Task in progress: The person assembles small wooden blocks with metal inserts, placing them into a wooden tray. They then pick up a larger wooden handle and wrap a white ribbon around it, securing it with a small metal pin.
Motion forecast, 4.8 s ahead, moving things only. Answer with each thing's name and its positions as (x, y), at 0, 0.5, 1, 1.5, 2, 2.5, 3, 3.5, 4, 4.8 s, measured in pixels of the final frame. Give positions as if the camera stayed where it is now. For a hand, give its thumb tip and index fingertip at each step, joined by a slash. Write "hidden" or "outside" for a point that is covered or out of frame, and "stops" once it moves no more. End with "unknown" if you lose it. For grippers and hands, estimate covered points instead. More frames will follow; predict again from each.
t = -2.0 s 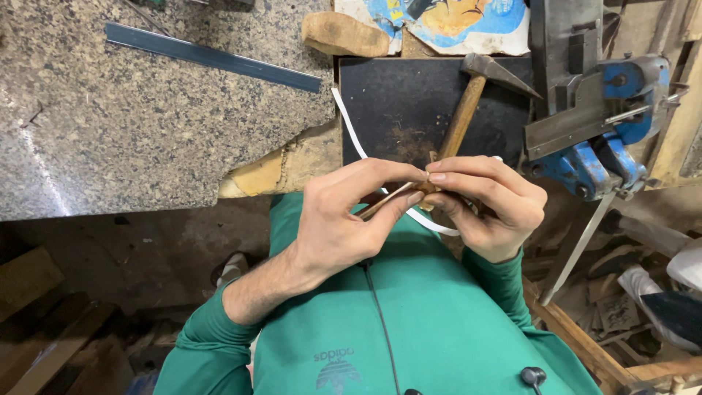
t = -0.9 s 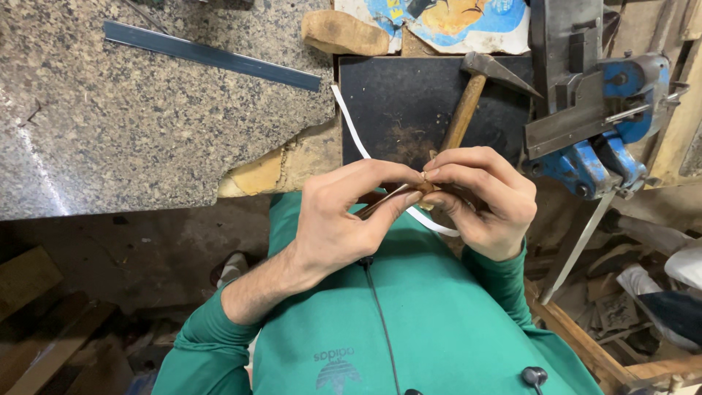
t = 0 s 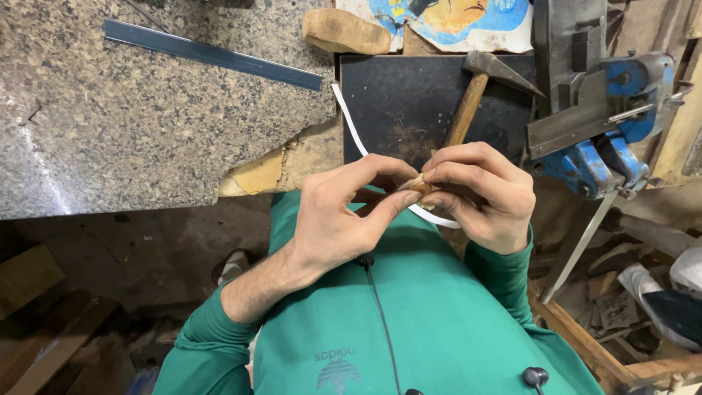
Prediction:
long wooden handle block: (421, 188) (424, 192) (426, 193) (426, 196) (425, 194) (425, 196) (432, 197) (443, 196) (436, 190) (434, 168)
white ribbon strip: (420, 212) (426, 217) (435, 219) (429, 215) (429, 212) (428, 213) (427, 215) (428, 225) (423, 223) (399, 221)
left hand: (413, 193)/(412, 171) (415, 200)/(414, 179) (415, 199)/(416, 180) (418, 200)/(418, 180) (419, 199)/(416, 180) (418, 204)/(424, 185) (422, 202)/(429, 181) (429, 203)/(434, 183) (424, 196)/(428, 175) (415, 171)/(418, 146)
right hand: (420, 196)/(431, 169) (417, 209)/(432, 177) (418, 211)/(433, 177) (434, 192)/(439, 179) (433, 193)/(439, 177) (435, 193)/(442, 169) (440, 201)/(445, 177) (439, 202)/(455, 174) (437, 195)/(449, 170) (418, 183)/(446, 143)

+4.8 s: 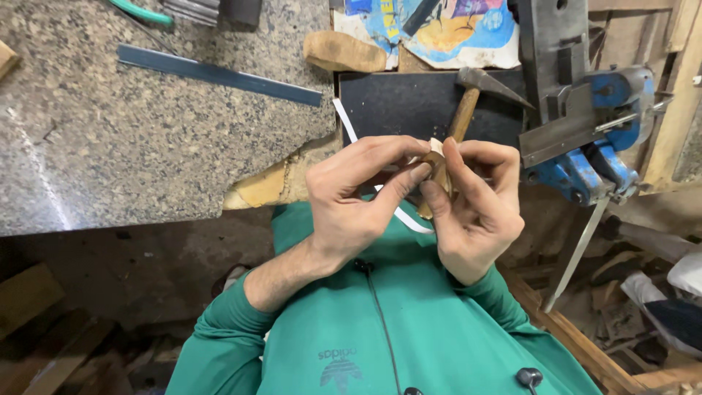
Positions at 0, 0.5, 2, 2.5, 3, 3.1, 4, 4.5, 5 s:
long wooden handle block: (435, 167) (419, 155) (435, 197) (436, 213) (435, 222) (436, 227) (451, 303) (457, 304) (465, 307)
white ribbon strip: (404, 217) (426, 118) (379, 250) (384, 254) (395, 250) (398, 251) hidden hidden (470, 294)
left hand: (418, 170)/(420, 146) (411, 148)/(409, 119) (421, 179)/(436, 149) (426, 204)/(446, 179) (426, 220)/(441, 195) (425, 227)/(440, 204) (431, 316)/(442, 311) (441, 326)/(448, 317) (445, 317)/(459, 317)
right hand: (421, 182)/(446, 143) (394, 198)/(419, 155) (422, 215)/(451, 182) (421, 225)/(447, 195) (420, 237)/(444, 205) (423, 243)/(450, 212) (439, 287)/(466, 278) (441, 290)/(470, 278) (459, 292)/(483, 281)

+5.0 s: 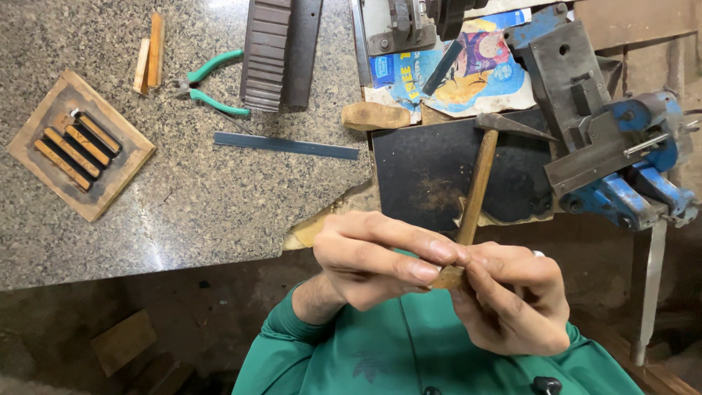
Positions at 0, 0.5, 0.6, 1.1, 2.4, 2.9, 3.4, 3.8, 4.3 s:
long wooden handle block: (448, 278) (456, 278) (455, 275) (455, 270) (452, 258) (451, 250) (445, 270) stops
white ribbon strip: (451, 267) (465, 267) (463, 261) (433, 268) (439, 246) (429, 237) (420, 262) (461, 243) (472, 244)
left hand: (426, 282)/(424, 272) (441, 284)/(433, 270) (444, 281)/(436, 269) (443, 279)/(421, 251) (444, 272)/(430, 253) (452, 271)/(433, 238) (421, 254)/(416, 257) (446, 281)/(410, 260) (411, 276)/(416, 266)
right hand: (455, 275)/(469, 260) (462, 273)/(477, 260) (461, 270)/(477, 257) (460, 272)/(474, 256) (461, 266)/(478, 249) (459, 261)/(478, 246) (450, 266)/(480, 251) (453, 268)/(478, 254) (458, 271)/(482, 256)

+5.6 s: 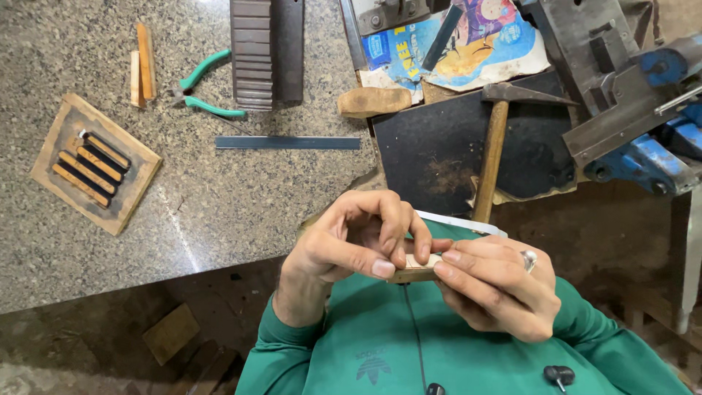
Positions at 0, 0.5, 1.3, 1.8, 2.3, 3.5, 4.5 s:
long wooden handle block: (417, 273) (436, 264) (443, 265) (444, 237) (414, 222) (376, 208) (365, 200)
white ribbon strip: (458, 223) (443, 224) (446, 222) (440, 227) (487, 238) (388, 202) (440, 223)
left hand: (387, 268)/(382, 246) (406, 268)/(408, 252) (431, 275)/(417, 256) (435, 253)/(420, 226) (368, 222)/(359, 201) (313, 196)/(304, 175) (308, 204)/(291, 190)
right hand: (439, 262)/(445, 258) (456, 258)/(468, 247) (459, 261)/(478, 248) (455, 244)/(474, 225) (438, 249)/(449, 194) (430, 244)/(440, 215) (456, 230)/(444, 213)

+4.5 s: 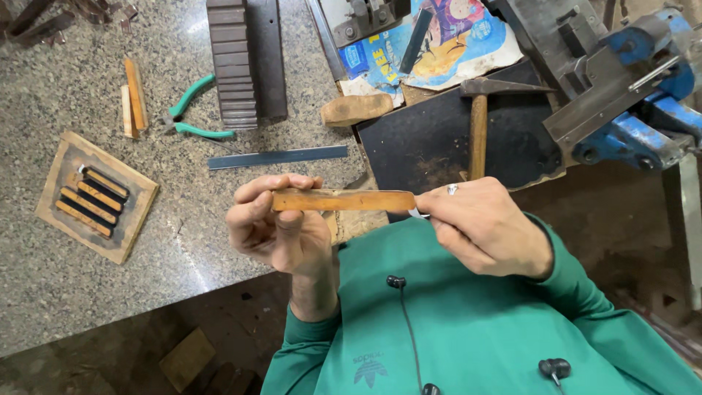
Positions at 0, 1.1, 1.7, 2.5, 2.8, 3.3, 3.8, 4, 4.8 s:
long wooden handle block: (343, 201) (337, 231) (345, 237) (359, 255) (359, 244) (387, 201) (374, 190) (373, 182) (357, 186)
white ribbon strip: (418, 214) (419, 266) (418, 268) (420, 297) (419, 283) (429, 250) (415, 246) (411, 246) (382, 253)
left hand: (287, 211)/(270, 200) (262, 240)/(246, 223) (273, 256)/(254, 241) (271, 275)/(251, 258) (278, 272)/(254, 256) (322, 224)/(297, 210) (315, 211)/(289, 196) (318, 197)/(285, 172) (398, 224)/(275, 166)
right hand: (436, 219)/(422, 204) (424, 241)/(424, 209) (428, 250)/(438, 211) (431, 257)/(463, 236) (434, 248)/(463, 217) (448, 201)/(473, 177) (432, 195)/(443, 158) (429, 198)/(438, 166) (416, 218)/(423, 192)

